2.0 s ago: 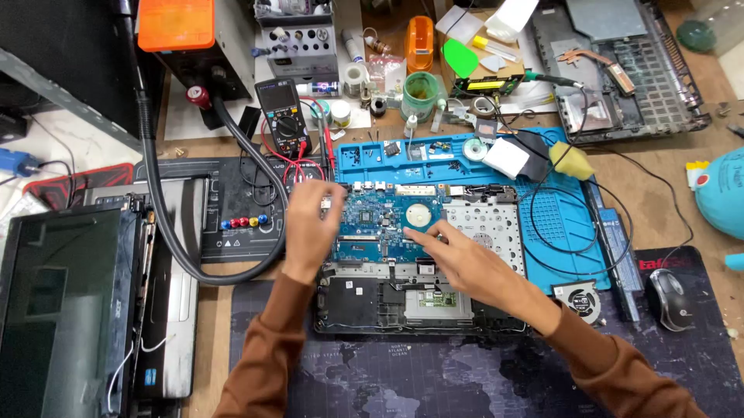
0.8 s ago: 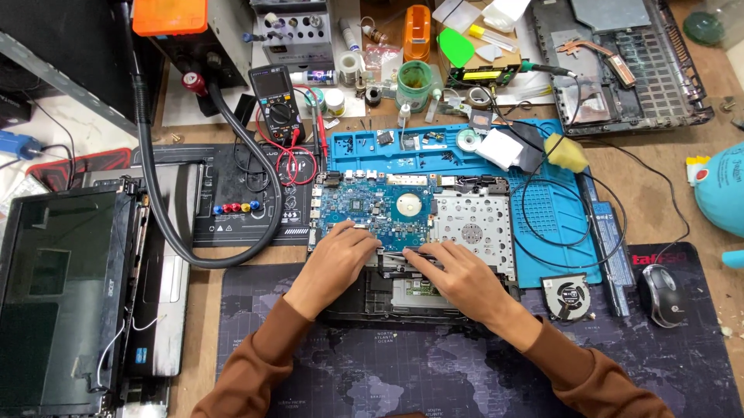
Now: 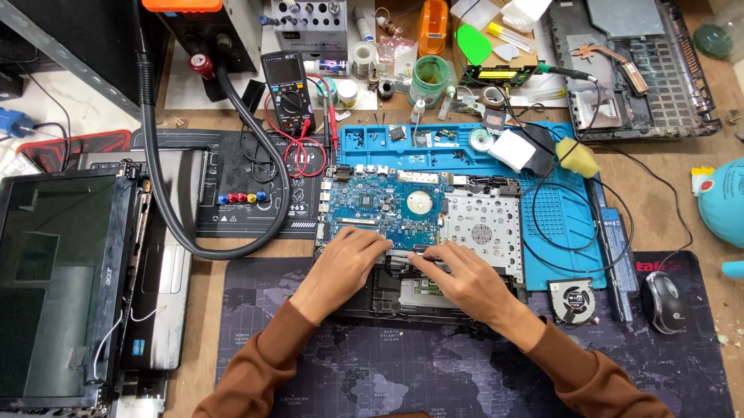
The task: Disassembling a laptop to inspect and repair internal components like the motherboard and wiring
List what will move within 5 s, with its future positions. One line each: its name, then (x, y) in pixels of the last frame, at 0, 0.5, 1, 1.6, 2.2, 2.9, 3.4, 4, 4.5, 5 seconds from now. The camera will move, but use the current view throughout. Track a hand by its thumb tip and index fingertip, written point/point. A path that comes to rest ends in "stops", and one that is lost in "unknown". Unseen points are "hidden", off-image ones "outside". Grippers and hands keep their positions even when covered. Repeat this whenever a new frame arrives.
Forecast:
metal tweezers: (407, 255) (409, 250) (443, 251) (435, 249) (438, 251) (449, 256) (448, 256) (442, 258) (479, 237) (507, 234)
left hand: (376, 254)/(388, 249) (374, 255)/(382, 256) (411, 253)/(413, 249) (409, 251)/(412, 252) (409, 251)/(413, 252) (396, 266)/(420, 252) (399, 260)/(421, 251) (404, 261)/(422, 256) (408, 257)/(425, 243) (450, 202)/(457, 192)
right hand: (439, 264)/(415, 260) (446, 262)/(422, 258) (457, 260)/(455, 252) (447, 257)/(443, 249) (450, 262)/(444, 252) (469, 262)/(463, 253) (467, 261)/(461, 253) (468, 264)/(450, 259) (488, 248)/(483, 236) (502, 214)/(490, 212)

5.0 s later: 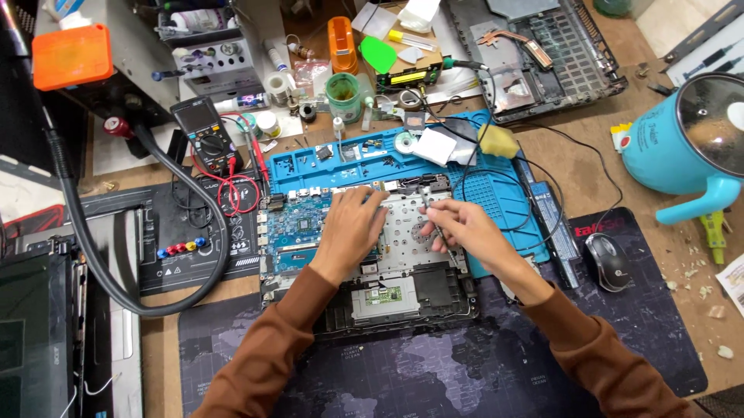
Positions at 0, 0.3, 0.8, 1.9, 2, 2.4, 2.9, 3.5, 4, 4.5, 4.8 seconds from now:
metal tweezers: (439, 230) (424, 231) (416, 224) (414, 220) (414, 219) (415, 221) (415, 219) (413, 195) (388, 170) (384, 145) (382, 146)
small white wireless card: (391, 186) hidden hidden hidden hidden hidden hidden (325, 163) (366, 172) (373, 163) (372, 165)
left hand: (384, 209)/(389, 198) (389, 193)/(392, 182) (393, 189)/(393, 183) (394, 189)/(393, 184) (393, 189)/(393, 185) (393, 186)/(394, 183) (393, 182)/(392, 182) (323, 168)/(331, 164) (369, 181)/(369, 169) (349, 187)/(357, 183) (347, 186)/(355, 185)
right hand: (428, 212)/(421, 211) (412, 216)/(410, 224) (405, 209)/(405, 214) (403, 205)/(403, 208) (404, 205)/(403, 208) (403, 205)/(403, 208) (404, 206)/(405, 211) (413, 197)/(408, 199) (371, 185)/(368, 175) (374, 160)/(373, 155) (372, 161)/(371, 157)

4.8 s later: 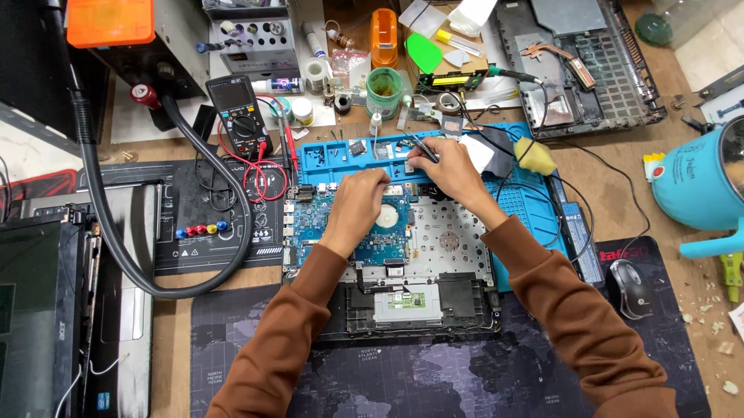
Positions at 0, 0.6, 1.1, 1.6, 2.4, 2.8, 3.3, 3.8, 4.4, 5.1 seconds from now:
metal tweezers: (423, 147) (414, 151) (409, 158) (419, 151) (364, 209) (317, 277) (301, 286) (301, 286) (300, 285) (301, 280)
left hand: (382, 184)/(390, 184) (382, 183)/(390, 182) (381, 183)/(389, 183) (381, 192)/(387, 193) (297, 211)/(305, 207) (280, 268)/(283, 263) (284, 278)/(283, 276) stops
right hand: (411, 162)/(409, 158) (411, 167)/(409, 163) (418, 163)/(410, 165) (416, 166)/(414, 164) (362, 213)/(349, 206) (315, 283)/(310, 276) (305, 285)/(293, 278) stops

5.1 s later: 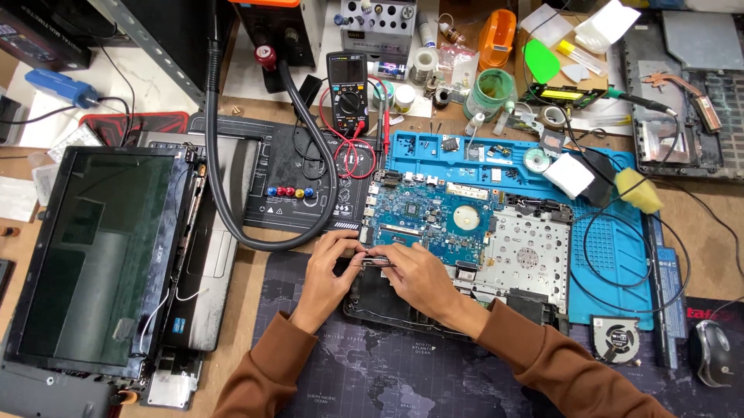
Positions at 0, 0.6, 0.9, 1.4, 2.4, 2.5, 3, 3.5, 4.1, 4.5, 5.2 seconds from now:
metal tweezers: (377, 260) (377, 260) (377, 260) (376, 259) (377, 259) (377, 259) (377, 258) (373, 260) (382, 262) (377, 264) (390, 249)

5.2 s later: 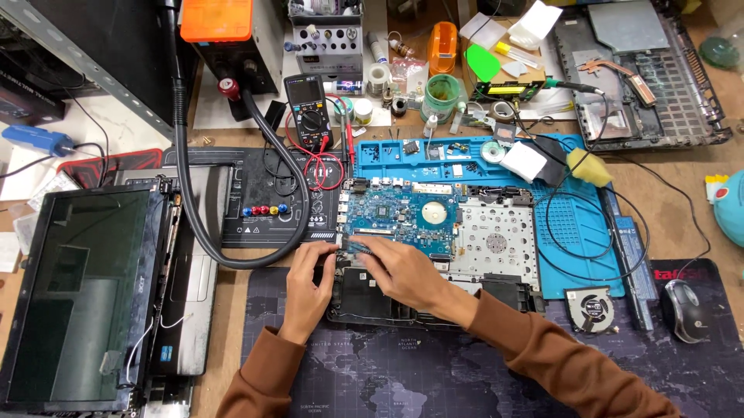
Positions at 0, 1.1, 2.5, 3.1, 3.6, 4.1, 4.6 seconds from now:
blue laptop motherboard: (398, 217) (397, 219) (260, 193) (267, 196) stops
metal tweezers: (359, 247) (479, 228) (345, 196) (358, 230) (352, 253) (360, 241) (373, 235)
left hand: (333, 255)/(339, 250) (340, 237)/(336, 220) (195, 221)/(196, 205) (279, 249)/(280, 241) (335, 281)/(333, 273) (338, 277)/(336, 280) (339, 281)/(338, 284)
right hand: (361, 258)/(351, 245) (463, 228)/(457, 217) (321, 191)/(323, 188) (342, 243)/(340, 235) (342, 266)/(343, 257) (356, 249)/(352, 246) (377, 237)/(365, 222)

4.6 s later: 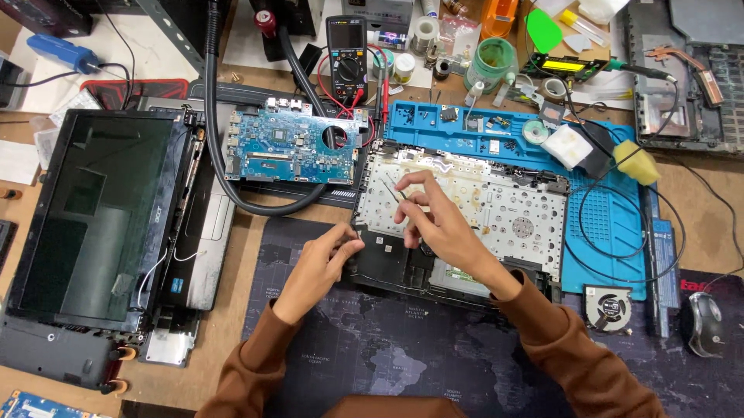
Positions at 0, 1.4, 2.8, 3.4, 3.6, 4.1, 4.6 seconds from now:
metal tweezers: (403, 201) (399, 254) (465, 281) (470, 279) (503, 261) (575, 239) (591, 226)
left hand: (360, 244)/(357, 247) (368, 241)/(364, 243) (402, 290)/(393, 289) (402, 286)/(398, 286) (410, 277)/(403, 254) (393, 245)/(388, 235) (374, 234)/(375, 233)
right hand: (408, 203)/(397, 186) (380, 272)/(380, 266) (441, 291)/(444, 280) (445, 291)/(447, 282) (476, 270)/(474, 264) (561, 234)/(549, 241) (581, 219)/(565, 225)

